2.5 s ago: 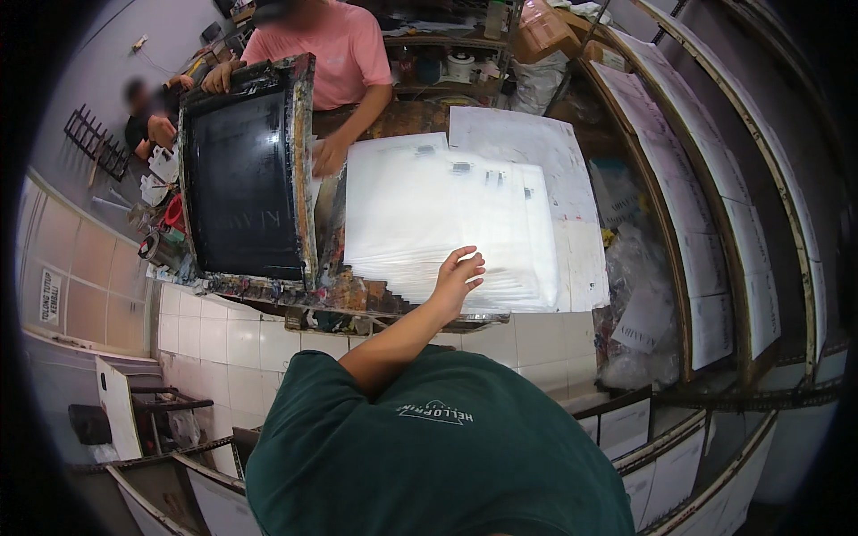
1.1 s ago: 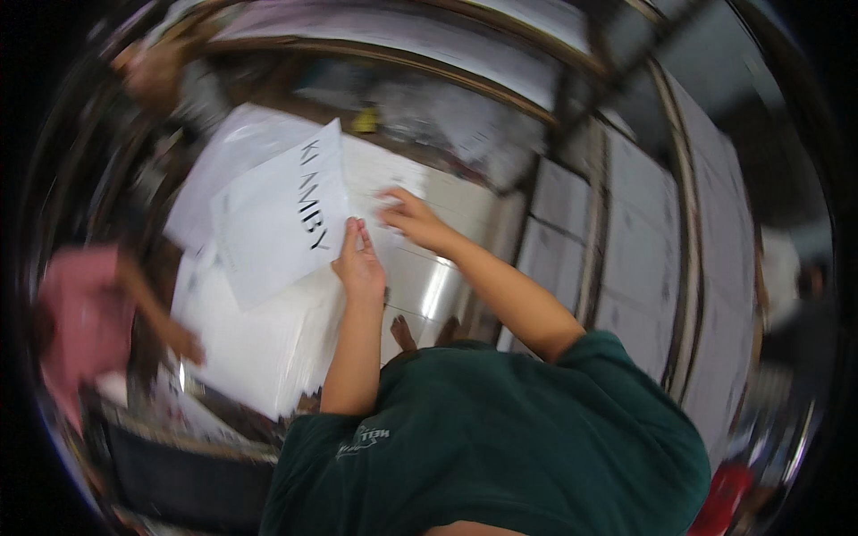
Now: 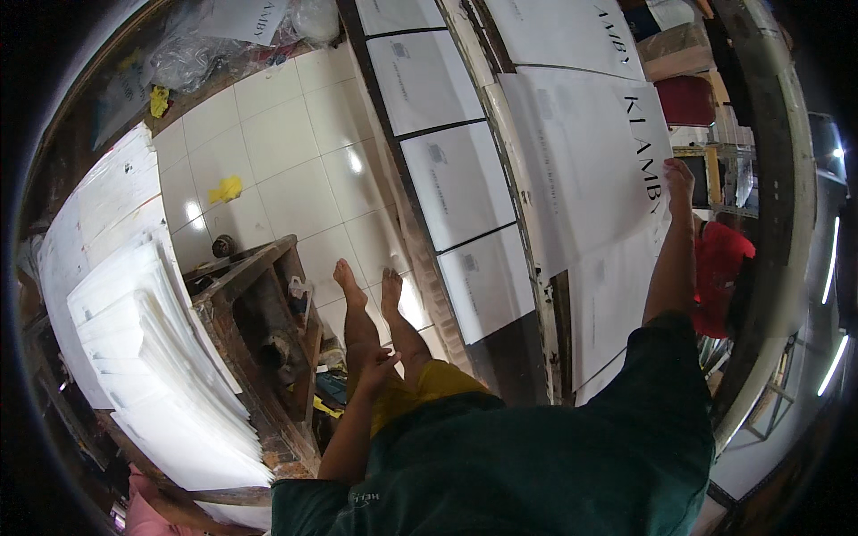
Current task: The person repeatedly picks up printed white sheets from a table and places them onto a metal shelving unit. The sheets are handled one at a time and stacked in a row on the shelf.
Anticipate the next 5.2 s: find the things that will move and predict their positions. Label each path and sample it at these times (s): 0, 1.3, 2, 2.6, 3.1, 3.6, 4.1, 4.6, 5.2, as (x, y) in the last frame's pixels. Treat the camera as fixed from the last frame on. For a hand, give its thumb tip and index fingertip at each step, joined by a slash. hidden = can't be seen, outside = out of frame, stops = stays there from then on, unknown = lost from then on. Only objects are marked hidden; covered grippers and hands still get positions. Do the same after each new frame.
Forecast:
white KLAMBY printed sheet: (587, 167) (583, 156) (592, 41) stops
white KLAMBY printed sheet: hidden hidden hidden hidden hidden hidden hidden (240, 505) (164, 442)
left hand: (401, 356)/(392, 352) (394, 347)/(386, 340) (306, 393)/(292, 370) (255, 445)/(242, 430) (235, 455)/(226, 439) (212, 460)/(204, 440) (227, 455)/(224, 439) (217, 477)/(209, 441) (162, 387)/(165, 389)
right hand: (671, 170)/(666, 158) (665, 136)/(669, 131) (408, 267)/(392, 265) (423, 169)/(406, 161) (432, 232)/(416, 220) (436, 234)/(421, 223) (451, 227)/(437, 215) (452, 219)/(436, 208) (456, 229)/(440, 215)

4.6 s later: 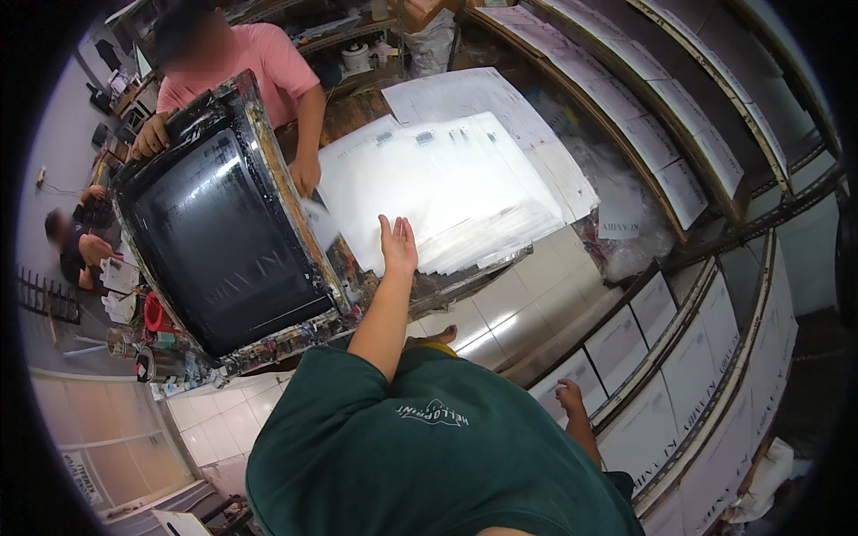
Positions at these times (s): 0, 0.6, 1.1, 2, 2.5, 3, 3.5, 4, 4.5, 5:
white KLAMBY printed sheet: (320, 225) (381, 168) (388, 173) (527, 424) (539, 513) (544, 513) (542, 507) (561, 488) stops
left hand: (378, 218)/(392, 218) (435, 188)/(428, 189) (438, 184)/(439, 182) (476, 367)/(482, 355) (373, 379)/(373, 369) (385, 380)/(385, 371) (389, 381)/(390, 370) (398, 372)/(404, 361) (430, 366)/(437, 352) (449, 358)/(458, 345)
right hand: (557, 392)/(558, 381) (561, 392)/(563, 382) (549, 381)/(549, 368) (565, 490)/(582, 476) outside outside outside (559, 527)/(569, 525) (423, 435)/(427, 424) (465, 424)/(469, 415)

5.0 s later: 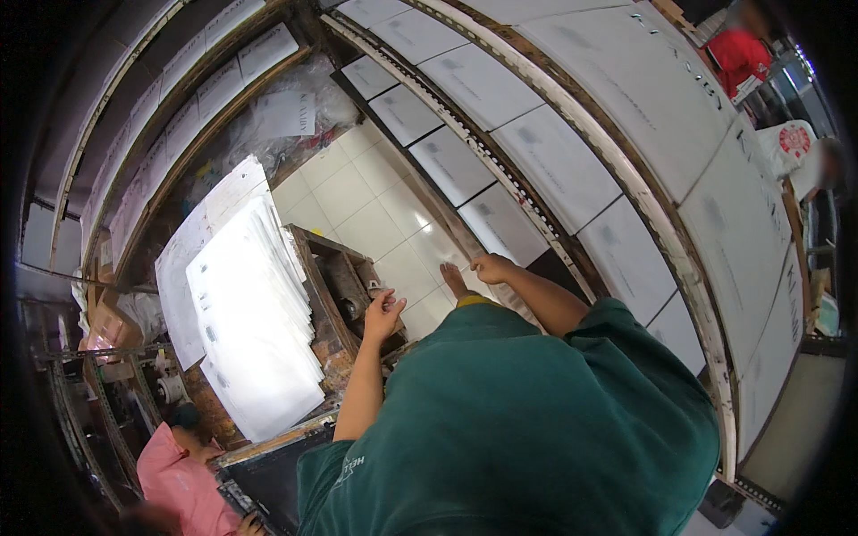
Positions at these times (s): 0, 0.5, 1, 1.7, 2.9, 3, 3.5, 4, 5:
white KLAMBY printed sheet: hidden hidden hidden hidden (238, 441) (238, 441) (170, 337) (141, 174) (181, 152)
left hand: (403, 301)/(391, 291) (357, 266)/(344, 261) (322, 264)/(309, 267) (330, 268)/(323, 273) (275, 373)/(279, 363) (271, 379)/(275, 364) (222, 280)/(226, 260) (236, 177)/(246, 142) (194, 237)/(198, 152)
right hand: (482, 275)/(473, 270) (443, 204)/(438, 197) (409, 173)/(401, 172) (416, 173)/(410, 175) (430, 168)/(419, 169) (429, 166)/(418, 167) (286, 204)/(290, 207) (198, 85)/(192, 81) outside

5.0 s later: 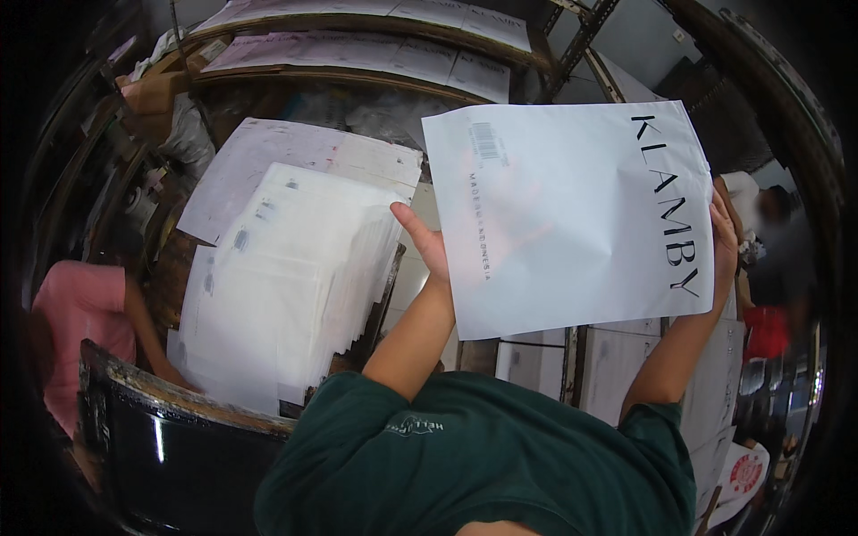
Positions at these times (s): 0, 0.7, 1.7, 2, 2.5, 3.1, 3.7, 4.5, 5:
white KLAMBY printed sheet: (570, 217) (561, 373) (594, 483) (598, 479) (595, 466) (594, 469) (594, 469) hidden hidden
white KLAMBY printed sheet: hidden hidden hidden hidden hidden hidden hidden (214, 366) (238, 309)
left hand: (393, 208)/(486, 162) (381, 296)/(383, 280) (411, 440)/(403, 433) (404, 439)/(396, 433) (416, 435)/(407, 428) (420, 423)/(410, 413) (411, 420)/(420, 408) (437, 343)/(429, 344) (320, 247)/(301, 244)
right hand: (716, 208)/(702, 182) (618, 352)/(618, 338) (652, 472)/(653, 470) (658, 467)/(657, 466) (637, 449)/(647, 444) (602, 449)/(608, 439) (530, 443)/(535, 432) (517, 369)/(515, 361) (513, 371)/(512, 362)

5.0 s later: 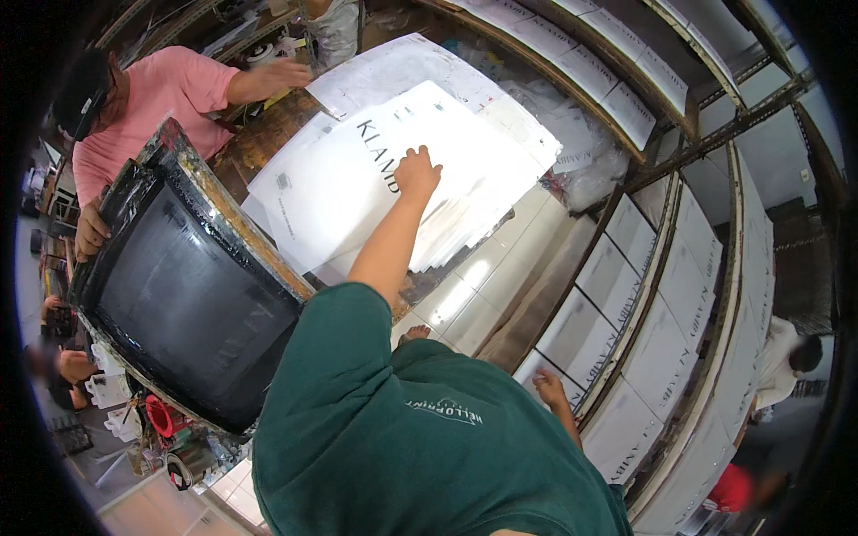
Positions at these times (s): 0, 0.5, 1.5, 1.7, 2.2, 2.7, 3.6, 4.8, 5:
white KLAMBY printed sheet: (335, 181) (341, 180) (567, 209) (705, 268) (775, 351) (789, 422) (762, 440) (629, 527) (599, 476)
left hand: (441, 171)/(425, 159) (420, 168)/(417, 160) (575, 236)/(571, 217) (457, 157)/(462, 153) (584, 238)/(660, 282) (623, 312)/(672, 316) (600, 389)/(619, 360) (453, 408)/(469, 371) (438, 422)/(449, 386)
right hand: (534, 380)/(536, 372) (534, 380)/(537, 371) (615, 219)/(612, 225) (714, 222)/(711, 227) (837, 296)/(833, 304) unknown

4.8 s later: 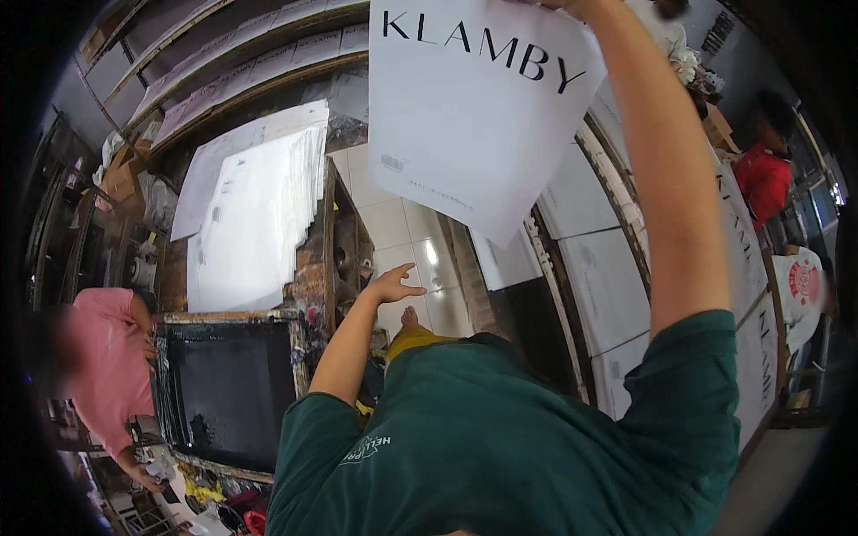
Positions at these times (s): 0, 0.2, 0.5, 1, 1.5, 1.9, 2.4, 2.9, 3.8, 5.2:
white KLAMBY printed sheet: (469, 114) (462, 152) (460, 215) (522, 338) (636, 401) (647, 399) (644, 392) (622, 384) (622, 384) hidden
left hand: (422, 294)/(409, 265) (431, 317)/(417, 292) (435, 351)/(422, 329) (430, 409)/(418, 396) (439, 426)/(434, 418) (435, 439)/(424, 432) (443, 431)/(435, 423) (437, 419)/(427, 409) (412, 354)/(402, 334) (390, 279)/(386, 282)
right hand: outside/(486, 3) (484, 58)/(473, 56) (505, 170)/(497, 160) (580, 332)/(578, 324) (696, 379)/(696, 377) (705, 364)/(704, 362) (702, 357)/(704, 355) (661, 349)/(673, 346) (502, 367)/(503, 354) (567, 171)/(573, 153)

